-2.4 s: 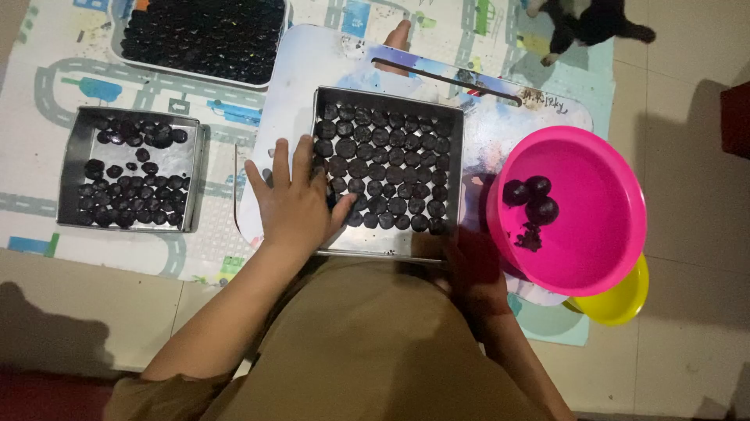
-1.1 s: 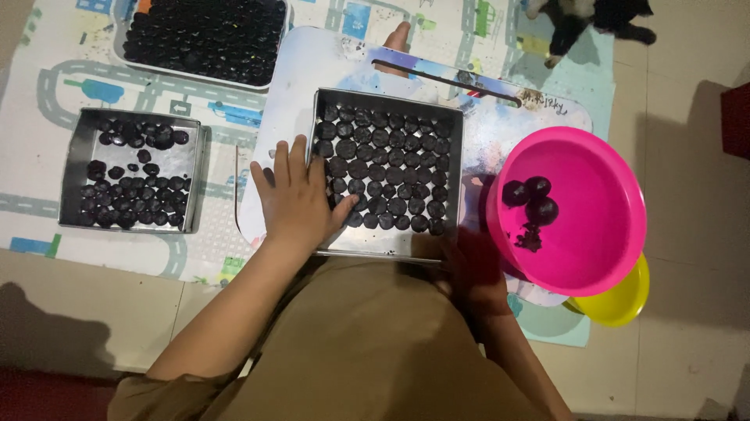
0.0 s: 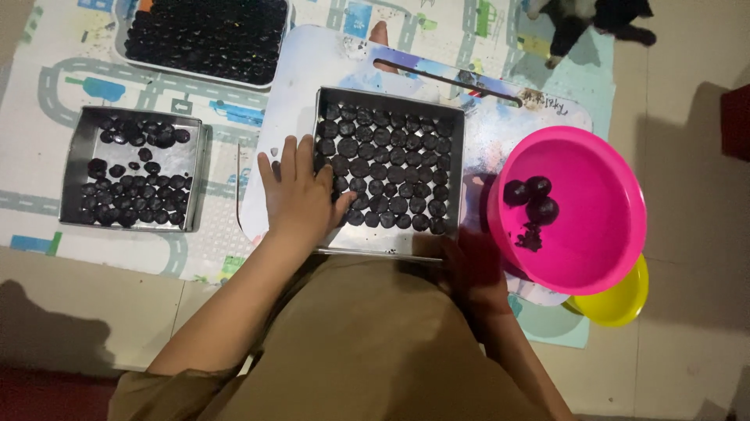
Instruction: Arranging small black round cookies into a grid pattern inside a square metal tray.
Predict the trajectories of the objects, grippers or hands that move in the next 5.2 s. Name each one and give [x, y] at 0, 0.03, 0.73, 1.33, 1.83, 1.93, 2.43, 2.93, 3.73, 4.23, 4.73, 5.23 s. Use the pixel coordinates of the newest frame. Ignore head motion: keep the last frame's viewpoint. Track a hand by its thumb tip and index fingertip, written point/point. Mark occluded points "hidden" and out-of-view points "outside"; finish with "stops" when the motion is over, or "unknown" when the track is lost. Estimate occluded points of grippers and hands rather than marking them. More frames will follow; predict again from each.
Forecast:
left hand: [350, 195]/[326, 170] [350, 196]/[326, 171] [349, 210]/[318, 183] [352, 211]/[316, 177] [352, 214]/[322, 179] [352, 213]/[322, 179] [349, 216]/[325, 185] [344, 214]/[325, 182] [350, 216]/[335, 185] [354, 219]/[335, 181] [366, 221]/[341, 180] [367, 216]/[344, 182]
right hand: [438, 255]/[456, 210] [441, 248]/[463, 203] [431, 270]/[439, 242] [439, 265]/[440, 229] [435, 300]/[440, 233] [441, 297]/[448, 242] [442, 249]/[444, 237] [450, 302]/[461, 240] [436, 271]/[445, 230] [439, 275]/[453, 232] [431, 301]/[454, 235] [426, 281]/[445, 227]

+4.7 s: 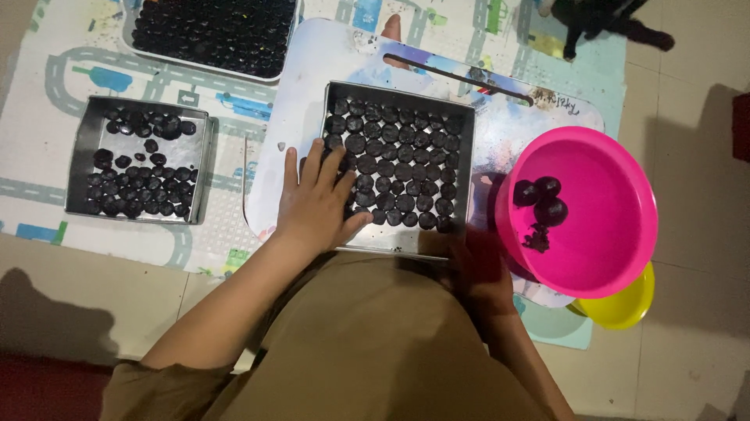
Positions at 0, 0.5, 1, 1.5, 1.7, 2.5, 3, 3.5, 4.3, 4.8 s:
left hand: [372, 217]/[348, 174] [374, 211]/[351, 177] [367, 211]/[351, 185] [365, 210]/[347, 186] [368, 211]/[357, 177] [380, 215]/[358, 183] [382, 217]/[365, 178] [385, 219]/[370, 185] [379, 216]/[372, 183] [357, 154]/[324, 101]
right hand: [435, 299]/[460, 233] [431, 278]/[451, 225] [448, 258]/[456, 237] [451, 294]/[470, 235] [455, 301]/[472, 236] [452, 243]/[446, 237] [449, 271]/[463, 233] [450, 250]/[453, 231] [452, 258]/[467, 235] [449, 281]/[454, 245]

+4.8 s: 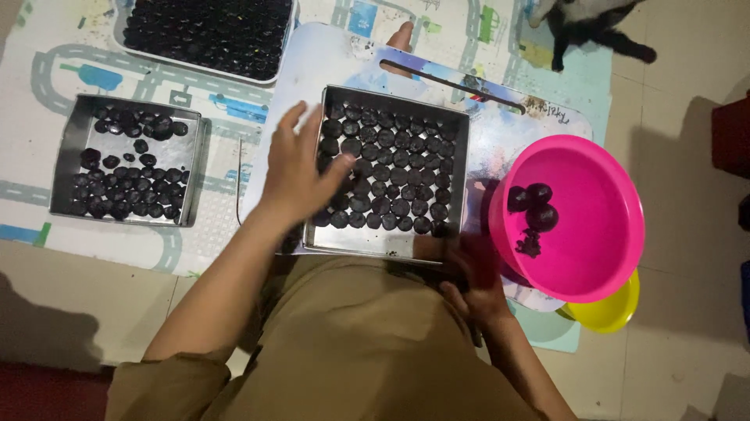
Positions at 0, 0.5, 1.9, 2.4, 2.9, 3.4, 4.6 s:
left hand: [353, 158]/[321, 105] [301, 70]/[316, 63] [298, 78]/[312, 64] stops
right hand: [441, 284]/[446, 249] [375, 229]/[383, 192] [373, 222]/[376, 188] [374, 222]/[382, 185] [383, 231]/[388, 193] [388, 226]/[393, 197] [382, 226]/[393, 190]

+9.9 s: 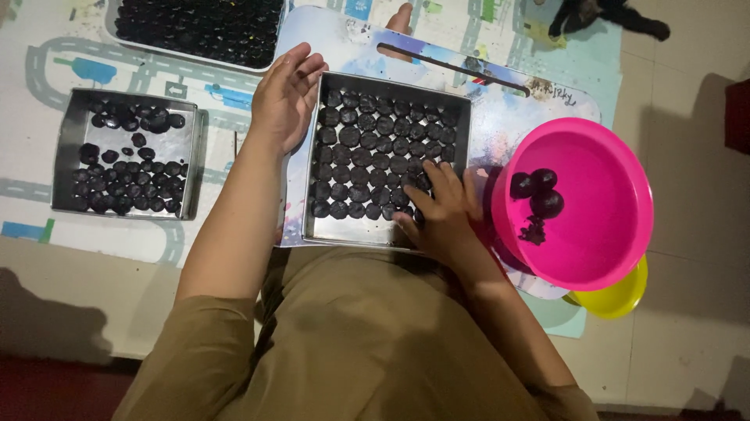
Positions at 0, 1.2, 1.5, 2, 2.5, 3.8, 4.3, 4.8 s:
right hand: [395, 217]/[408, 188] [403, 204]/[423, 178] [399, 204]/[426, 178] [409, 205]/[431, 180] [410, 209]/[427, 186] [407, 208]/[423, 180] [408, 210]/[431, 176] [408, 216]/[446, 182]

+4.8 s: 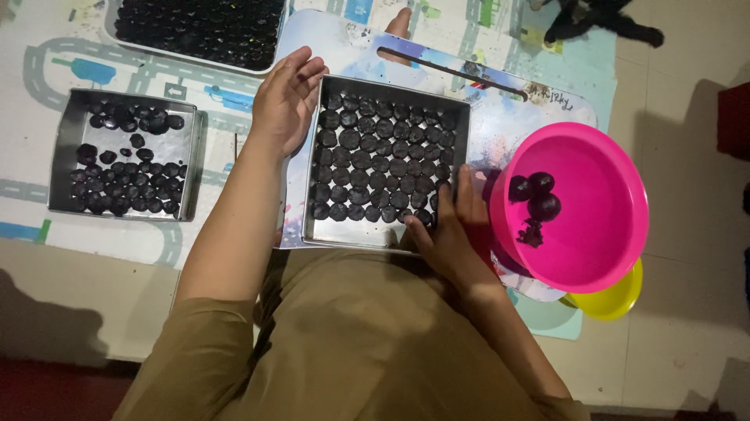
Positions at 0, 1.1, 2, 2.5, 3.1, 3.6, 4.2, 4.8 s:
right hand: [407, 219]/[445, 186] [410, 214]/[436, 183] [415, 208]/[446, 181] [418, 209]/[446, 189] [415, 210]/[434, 179] [412, 207]/[437, 180] [415, 236]/[419, 240] [412, 240]/[442, 201]

